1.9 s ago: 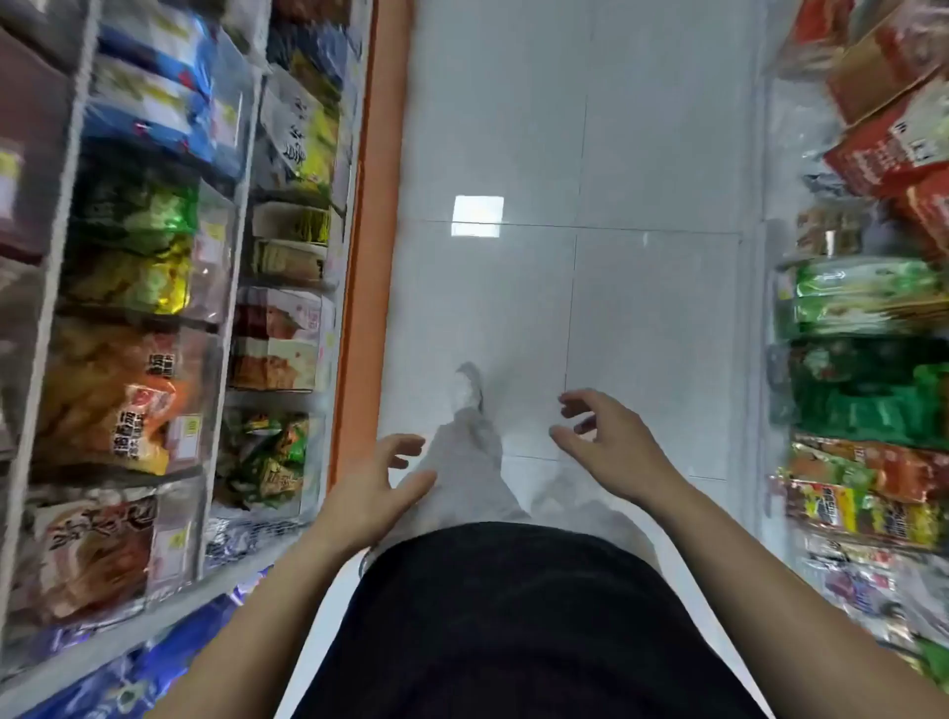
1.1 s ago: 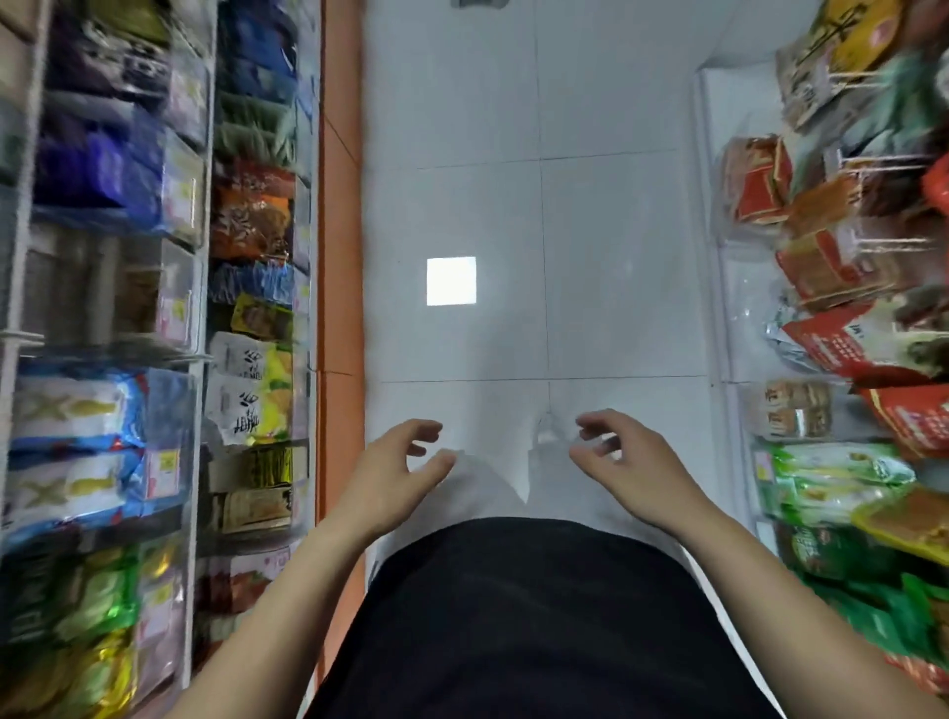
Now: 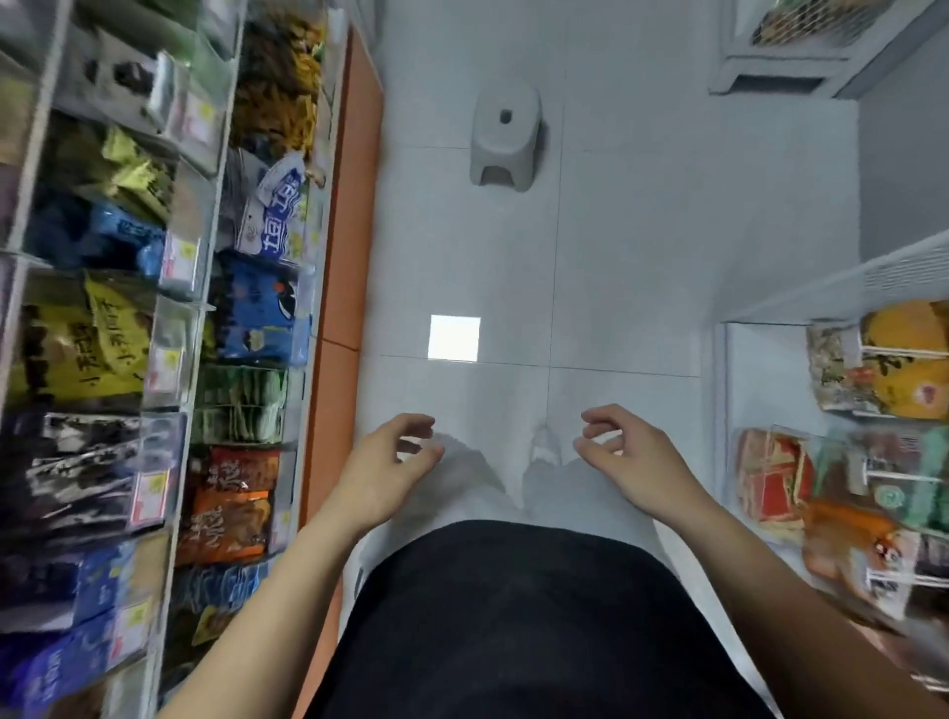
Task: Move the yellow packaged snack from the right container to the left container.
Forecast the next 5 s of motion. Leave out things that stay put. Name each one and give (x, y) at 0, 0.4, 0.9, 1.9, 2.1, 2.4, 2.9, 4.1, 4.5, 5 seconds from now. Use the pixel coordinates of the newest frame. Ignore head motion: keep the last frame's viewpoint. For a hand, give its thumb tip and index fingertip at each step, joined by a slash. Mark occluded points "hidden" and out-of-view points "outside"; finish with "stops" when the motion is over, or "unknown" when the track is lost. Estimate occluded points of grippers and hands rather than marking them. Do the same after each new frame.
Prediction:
bunch of yellow snack packets: hidden hidden hidden hidden hidden hidden hidden (302, 39) (296, 34) (277, 29)
left hand: (439, 442)/(436, 421) (398, 212)/(397, 217) outside outside outside (313, 33)/(312, 57) (297, 68)/(266, 72) (314, 58)/(291, 54) (312, 57)/(292, 47) (287, 47)/(272, 42)
right hand: (575, 441)/(578, 418) (512, 201)/(517, 191) (546, 11)/(548, 12) outside outside outside (303, 76)/(288, 78) (310, 47)/(296, 56) (305, 47)/(294, 47) (283, 33)/(271, 31)

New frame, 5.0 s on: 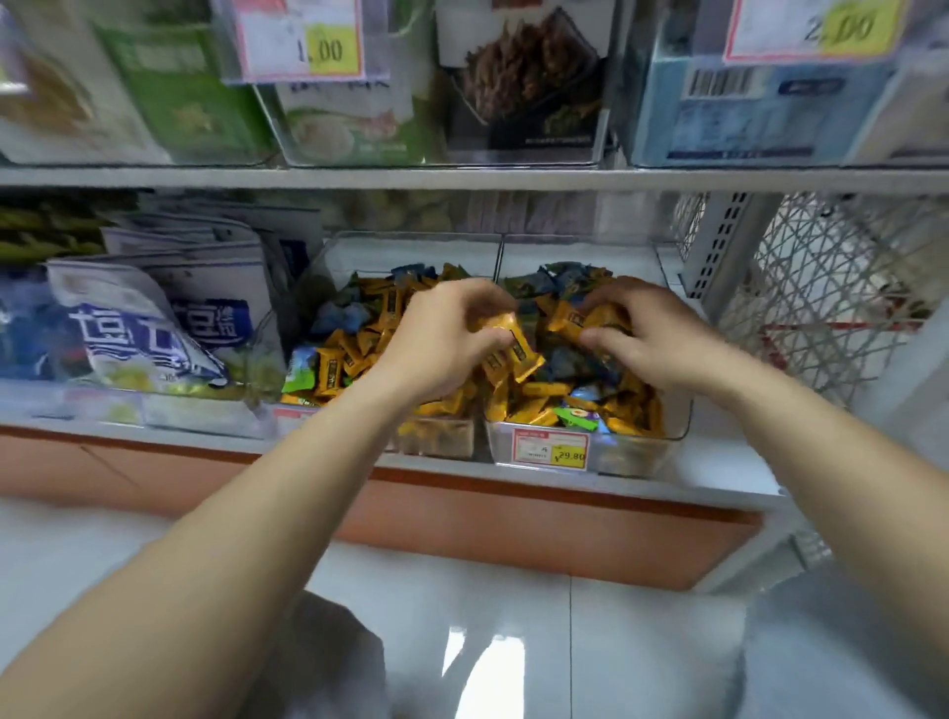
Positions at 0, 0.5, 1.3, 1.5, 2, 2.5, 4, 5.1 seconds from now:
bunch of yellow snack packets: (509, 347) (374, 308) hidden hidden hidden hidden hidden hidden
bunch of yellow snack packets: (584, 320) (443, 285) hidden hidden hidden hidden hidden hidden
bunch of yellow snack packets: hidden hidden (535, 395) (549, 382) (523, 349) (480, 301) (461, 334) (463, 353)
left hand: (513, 331)/(514, 299) (380, 312)/(362, 289) (504, 384)/(490, 312) (505, 382)/(491, 310) (498, 340)/(482, 293) (510, 314)/(480, 270) (468, 341)/(466, 307) (477, 334)/(469, 308)
right hand: (578, 332)/(575, 308) (424, 300)/(427, 262) (525, 421)/(518, 389) (529, 409)/(514, 387) (533, 352)/(528, 342) (505, 300)/(497, 296) (507, 396)/(521, 373) (521, 422)/(527, 426)

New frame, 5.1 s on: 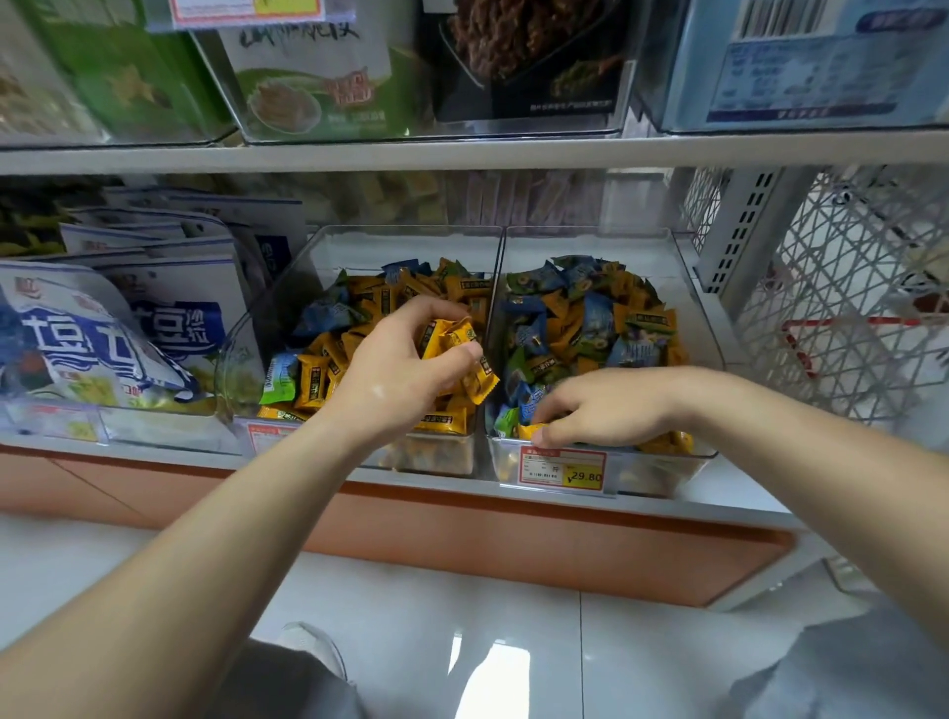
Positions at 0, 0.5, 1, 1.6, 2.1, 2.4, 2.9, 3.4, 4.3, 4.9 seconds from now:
bunch of yellow snack packets: (460, 359) (463, 315) (444, 295) hidden hidden hidden hidden hidden hidden hidden
bunch of yellow snack packets: hidden hidden hidden (653, 319) (717, 278) (759, 296) (734, 346) (672, 298) (741, 291) (703, 267)
bunch of yellow snack packets: hidden hidden hidden hidden hidden hidden hidden hidden (667, 409) (633, 322)
left hand: (475, 338)/(465, 307) (451, 280)/(453, 265) (464, 307)/(446, 245) (660, 332)/(658, 326) (696, 313)/(675, 279) (707, 390)/(675, 329) (702, 380)/(719, 351) (670, 307)/(668, 290) (702, 441)/(684, 383) (637, 321)/(632, 310)
right hand: (527, 437)/(533, 440) (479, 293)/(485, 285) (586, 293)/(589, 285) (701, 345)/(693, 300) (730, 257)/(724, 253) (759, 293)/(753, 284) (722, 345)/(695, 295) (684, 274)/(657, 232) (721, 287)/(716, 299) (674, 271)/(682, 269)

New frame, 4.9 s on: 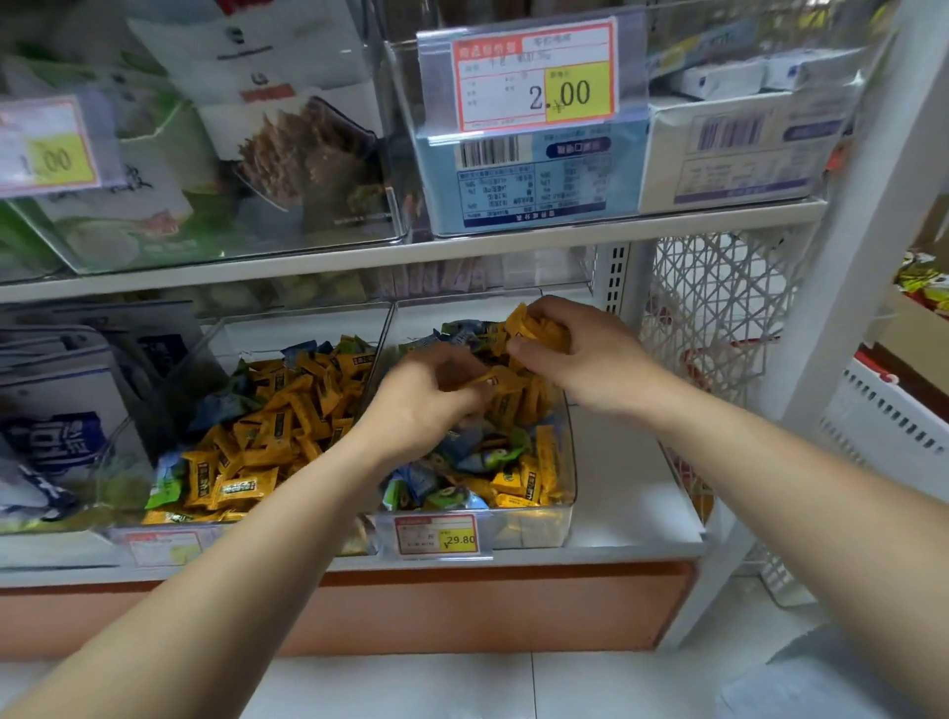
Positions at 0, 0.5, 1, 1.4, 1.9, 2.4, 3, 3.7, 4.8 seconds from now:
bunch of yellow snack packets: (534, 332) (304, 355) hidden hidden hidden hidden hidden hidden hidden
bunch of yellow snack packets: (489, 385) (260, 386) hidden hidden hidden hidden hidden hidden hidden
bunch of yellow snack packets: hidden hidden hidden hidden (498, 471) (483, 455) (458, 410) (602, 392) (583, 405)
bunch of yellow snack packets: hidden hidden hidden hidden hidden hidden hidden (537, 474) (542, 493)
left hand: (492, 384)/(487, 374) (280, 395)/(280, 365) (385, 429)/(394, 412) (504, 484)/(488, 466) (502, 485)/(486, 462) (457, 454)/(465, 439) (444, 387)/(438, 370) (559, 486)/(555, 432) (564, 547)/(566, 500)
right hand: (508, 338)/(519, 335) (274, 368)/(297, 331) (466, 403)/(460, 387) (547, 444)/(525, 436) (543, 452)/(539, 456) (508, 413)/(504, 410) (442, 351)/(437, 366) (570, 356)/(578, 355) (546, 374)/(556, 372)

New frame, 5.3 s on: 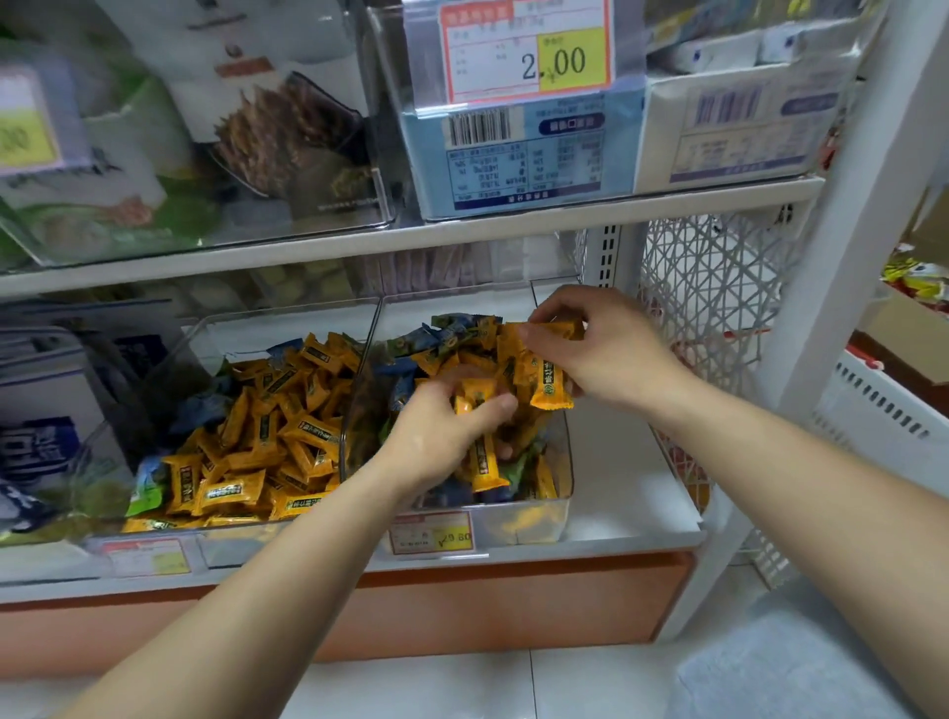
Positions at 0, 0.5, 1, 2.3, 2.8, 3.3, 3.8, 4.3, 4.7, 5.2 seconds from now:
bunch of yellow snack packets: (540, 365) (401, 372) (301, 384) hidden hidden hidden hidden hidden hidden hidden
bunch of yellow snack packets: (480, 433) (329, 358) (258, 391) hidden hidden hidden hidden hidden hidden hidden
bunch of yellow snack packets: hidden hidden hidden hidden hidden (432, 389) (429, 358) (335, 352) (304, 383) (318, 405)
bunch of yellow snack packets: hidden hidden hidden hidden hidden hidden hidden (403, 414) (400, 438) (408, 452)
left hand: (514, 399)/(505, 393) (342, 308)/(345, 313) (261, 379)/(259, 367) (248, 441)/(253, 393) (394, 403)/(377, 357) (397, 407)/(384, 370) (415, 391)/(394, 336) (360, 358)/(346, 324) (312, 391)/(310, 358) (336, 386)/(315, 366)
right hand: (519, 320)/(530, 326) (390, 332)/(400, 339) (278, 372)/(296, 357) (281, 444)/(287, 415) (462, 410)/(452, 366) (424, 418)/(435, 376) (442, 361)/(438, 371) (414, 364)/(401, 361) (394, 465)/(391, 425) (414, 472)/(387, 439)

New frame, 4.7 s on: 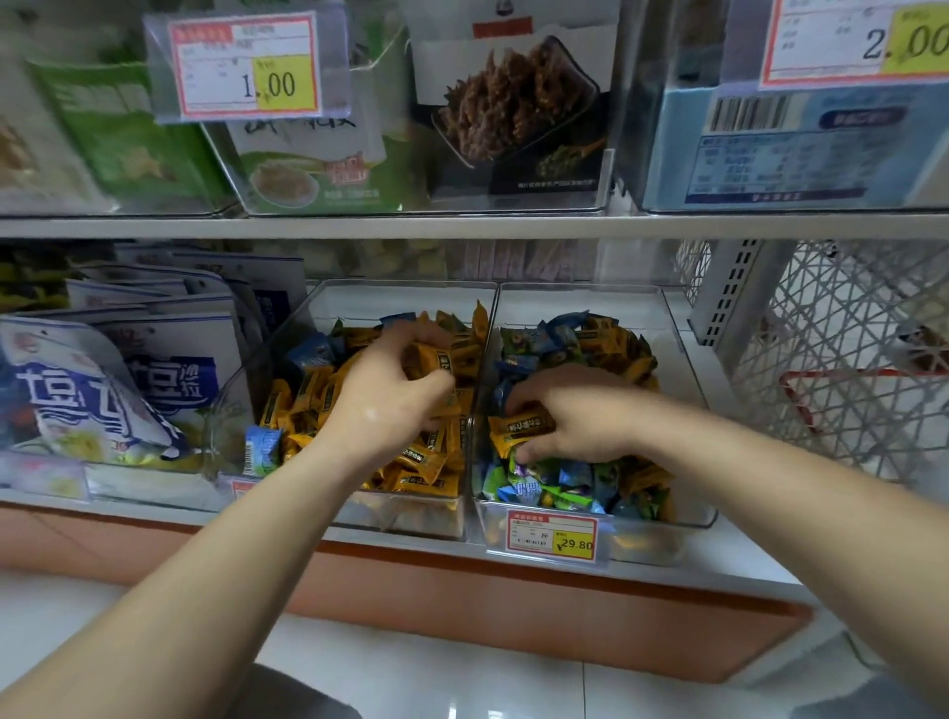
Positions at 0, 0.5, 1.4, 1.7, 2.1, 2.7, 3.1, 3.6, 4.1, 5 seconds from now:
bunch of yellow snack packets: (440, 360) (459, 385) (458, 382) (463, 355) (424, 334) hidden hidden hidden hidden hidden
bunch of yellow snack packets: (519, 430) (529, 446) (536, 437) (511, 343) (464, 349) hidden hidden hidden hidden hidden
bunch of yellow snack packets: hidden hidden hidden hidden hidden (598, 407) (588, 416) (575, 361) (428, 327) hidden
bunch of yellow snack packets: hidden hidden hidden hidden hidden (637, 413) (623, 413) (636, 355) (487, 327) hidden
left hand: (448, 370)/(450, 335) (478, 368)/(463, 345) (470, 368)/(459, 343) (463, 344)/(462, 323) (449, 320)/(420, 300) (615, 417)/(609, 385) (626, 456)/(597, 400) (594, 367)/(595, 348) (433, 337)/(437, 309) (539, 412)/(540, 381)
right hand: (511, 456)/(505, 415) (532, 467)/(504, 428) (537, 457)/(518, 419) (507, 351)/(519, 318) (460, 358)/(455, 315) (650, 445)/(615, 402) (618, 460)/(615, 420) (620, 389)/(617, 352) (461, 332)/(480, 291) (587, 422)/(573, 404)

